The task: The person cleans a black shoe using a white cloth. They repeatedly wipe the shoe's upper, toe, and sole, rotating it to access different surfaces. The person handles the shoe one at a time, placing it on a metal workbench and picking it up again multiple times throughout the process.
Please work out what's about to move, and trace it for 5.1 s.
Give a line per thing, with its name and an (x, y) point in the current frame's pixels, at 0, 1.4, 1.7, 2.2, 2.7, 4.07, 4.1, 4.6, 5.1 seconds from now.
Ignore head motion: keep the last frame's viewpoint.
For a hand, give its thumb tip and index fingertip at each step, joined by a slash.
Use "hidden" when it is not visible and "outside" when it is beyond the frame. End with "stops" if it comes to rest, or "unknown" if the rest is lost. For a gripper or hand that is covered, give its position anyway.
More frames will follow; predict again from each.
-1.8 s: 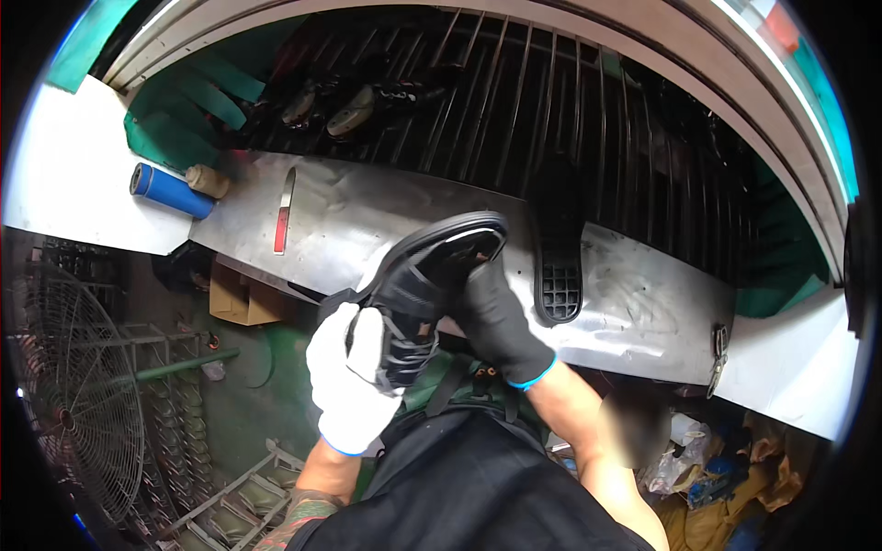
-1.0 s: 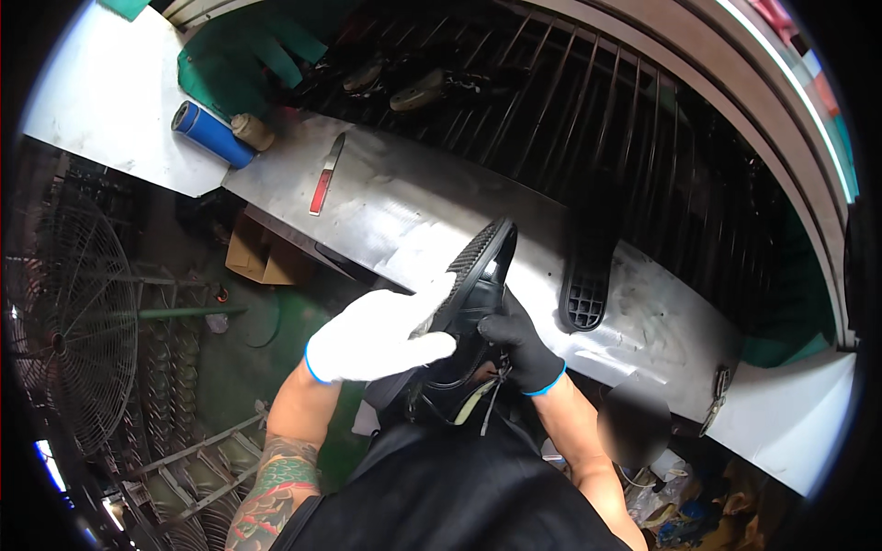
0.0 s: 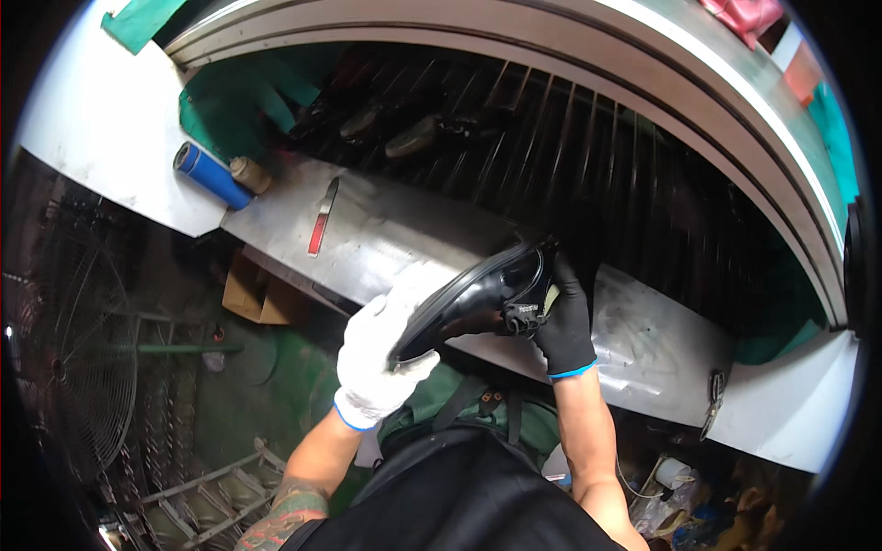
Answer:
black patent dress shoe: (475, 300) (487, 279) (470, 302) (445, 349) (455, 311) (433, 334) (435, 333) (463, 339) (477, 328)
left hand: (429, 351)/(407, 302) (419, 213)/(439, 176) (435, 309)/(437, 216) (391, 409)/(398, 360) (406, 315)/(408, 299) (398, 329)/(432, 284) (401, 341)/(436, 287) (391, 249)/(401, 233) (424, 298)/(425, 308)
right hand: (552, 256)/(526, 246) (472, 299)/(518, 210) (450, 348)/(474, 260) (446, 386)/(441, 334) (443, 347)/(439, 276) (471, 404)/(481, 330) (471, 405)/(483, 328) (470, 429)/(464, 383) (501, 407)/(480, 359)

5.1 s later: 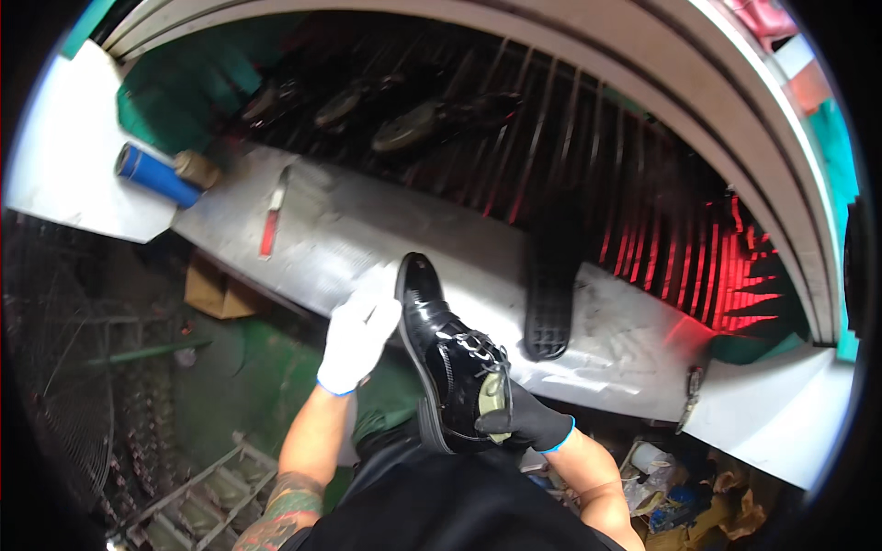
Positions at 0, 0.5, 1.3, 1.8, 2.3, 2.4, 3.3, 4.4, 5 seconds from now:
black patent dress shoe: (448, 355) (598, 135) (624, 128) stops
black patent dress shoe: (441, 120) (441, 120) (435, 119) (311, 310) (433, 336) (433, 343) (438, 351) (409, 343) (448, 315)
black rubber sole: (553, 280) (553, 280) (528, 278) (459, 265) (476, 265) (471, 268) (470, 279) (442, 303) (400, 254)
left hand: (388, 305)/(390, 315) (391, 301)/(396, 298) (434, 143)/(442, 136) (309, 338)/(353, 322) (412, 395)/(370, 331) (414, 394)/(375, 334) (426, 397)/(389, 341) (394, 424)/(399, 344) (396, 364)/(390, 338)
right hand: (476, 426)/(451, 369) (622, 130)/(619, 114) (547, 242)/(557, 217) (522, 210)/(498, 187) (467, 364)/(492, 240) (467, 370)/(488, 247) (468, 375)/(474, 257) (439, 342)/(441, 259) (404, 377)/(439, 260)

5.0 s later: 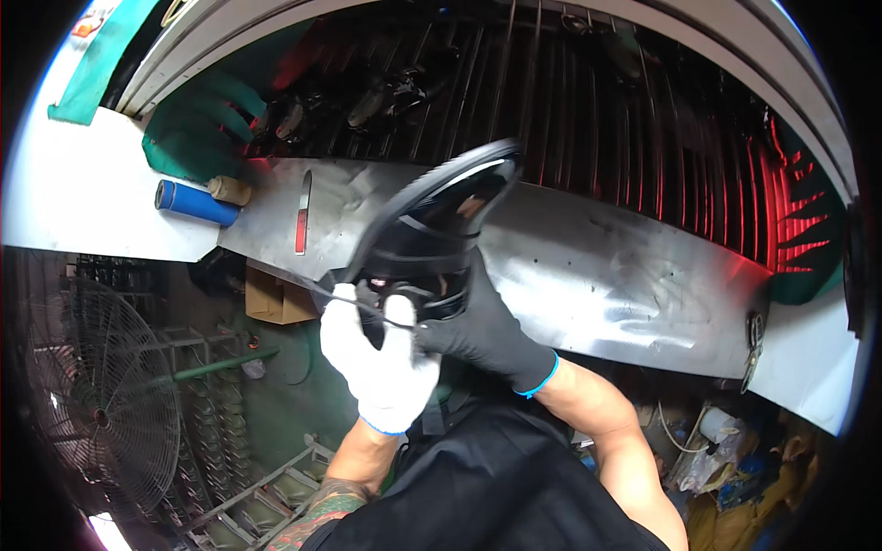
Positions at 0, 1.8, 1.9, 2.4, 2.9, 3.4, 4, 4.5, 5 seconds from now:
black patent dress shoe: (425, 255) (436, 294) (436, 297) (500, 232) (486, 238) (485, 243) (449, 303) (408, 348) (447, 289)
black rubber sole: (393, 214) (384, 272) (386, 278) (458, 225) (406, 237) (415, 232) (389, 276) (378, 292) (404, 294)
left hand: (417, 327)/(395, 295) (416, 341)/(323, 235) (423, 348)/(339, 245) (446, 300)/(403, 205) (328, 200)/(367, 149) (353, 193)/(390, 131) (403, 349)/(394, 176) (335, 419)/(371, 369) (396, 360)/(371, 288)
right hand: (406, 331)/(440, 217) (475, 303)/(476, 253) (485, 293)/(487, 247) (501, 243)/(518, 163) (468, 257)/(516, 146) (465, 262)/(519, 150) (447, 342)/(450, 253) (434, 381)/(404, 326) (476, 354)/(479, 290)

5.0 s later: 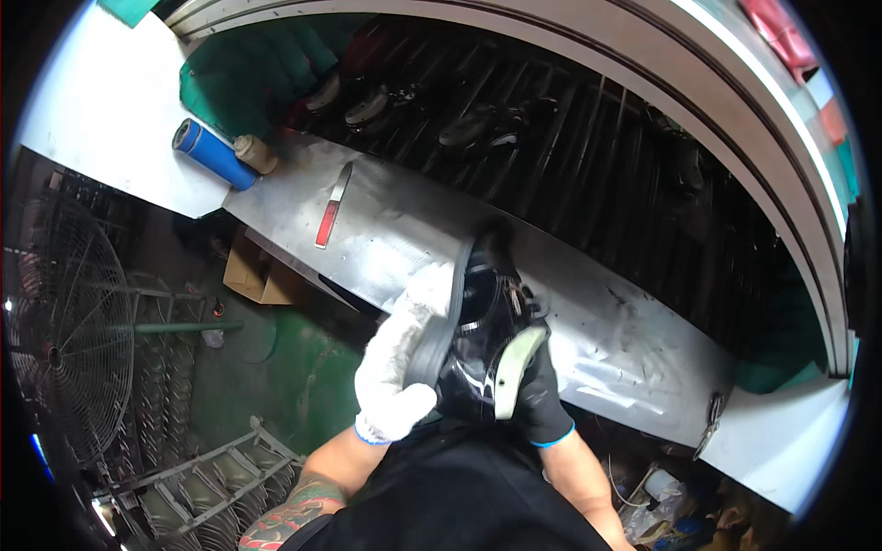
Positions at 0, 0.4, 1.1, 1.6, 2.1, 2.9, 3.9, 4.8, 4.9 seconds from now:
black patent dress shoe: (485, 328) (478, 322) (526, 382) (514, 350) (505, 346) hidden hidden (679, 155) (679, 155)
black patent dress shoe: (493, 125) (493, 125) (493, 125) (493, 125) (493, 125) (493, 125) (493, 125) (493, 125) (515, 121)
black rubber sole: (441, 324) (438, 309) (417, 308) (435, 328) (449, 347) hidden hidden hidden hidden
left hand: (431, 390)/(415, 314) (426, 348)/(428, 334) (380, 322)/(430, 296) (386, 259)/(411, 222) (444, 330)/(444, 343) (440, 298)/(443, 299) (449, 307)/(438, 308) (484, 167)/(482, 126) (496, 155)/(496, 129)
right hand: (493, 391)/(504, 332) (478, 405)/(481, 351) (483, 426)/(493, 346) (498, 443)/(492, 355) (502, 427)/(480, 381) (633, 162)/(636, 140) (595, 138)/(606, 108) (573, 339)/(602, 299) (569, 355)/(601, 317)

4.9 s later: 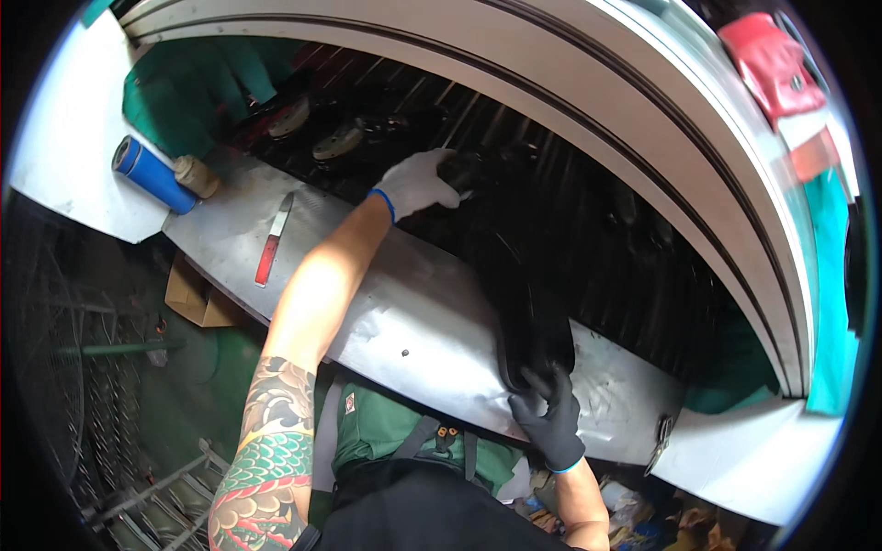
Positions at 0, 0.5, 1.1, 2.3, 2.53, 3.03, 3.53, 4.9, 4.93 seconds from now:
black patent dress shoe: (482, 168) (362, 316) (319, 384) (460, 390) (457, 389) (453, 393) (422, 388) (437, 392) (435, 386)
black rubber sole: (513, 296) (503, 309) (435, 320) (488, 327) (484, 325) (479, 327) (464, 345) (399, 342) (398, 339)
black rubber sole: (551, 317) (573, 327) stops
left hand: (455, 194)/(456, 163) (354, 347)/(393, 322) (352, 438)/(324, 378) (421, 426)/(398, 381) (413, 423)/(393, 380) (411, 426)/(390, 382) (397, 470)/(365, 380) (387, 429)/(382, 391) (386, 423)/(391, 392)
right hand: (519, 395)/(552, 361) (538, 303)/(541, 282) (469, 274)/(454, 253) (479, 406)/(496, 314) (477, 404)/(490, 309) (474, 409)/(483, 308) (444, 431)/(439, 289) (470, 354)/(471, 308) (450, 356)/(464, 312)

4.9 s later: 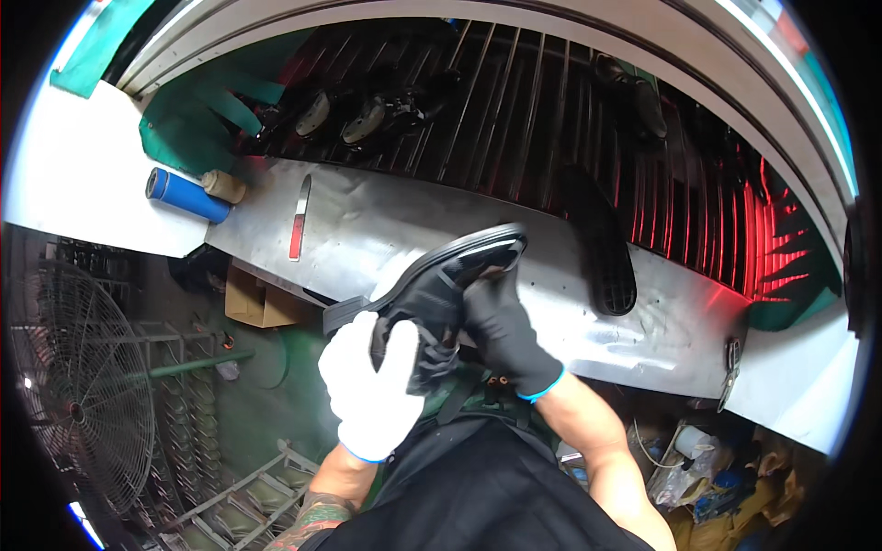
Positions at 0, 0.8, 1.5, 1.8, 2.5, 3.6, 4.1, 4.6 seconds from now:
black patent dress shoe: (434, 303) (448, 359) (457, 326) (451, 317) (421, 318) (503, 261) (503, 260) (482, 278)
black rubber sole: (407, 273) (420, 348) (429, 328) (424, 321) (383, 280) (423, 256) (434, 256) (428, 248)
left hand: (412, 363)/(402, 323) (451, 341)/(433, 279) (412, 246)/(407, 222) (431, 222)/(429, 202) (406, 356)/(288, 253) (367, 212)/(399, 167) (401, 192)/(416, 158) (436, 270)/(429, 171)
right hand: (459, 279)/(477, 242) (453, 380)/(433, 306) (449, 331)/(464, 280) (442, 342)/(478, 264) (496, 284)/(462, 275) (476, 288)/(518, 192) (479, 276)/(522, 189) (449, 329)/(498, 229)

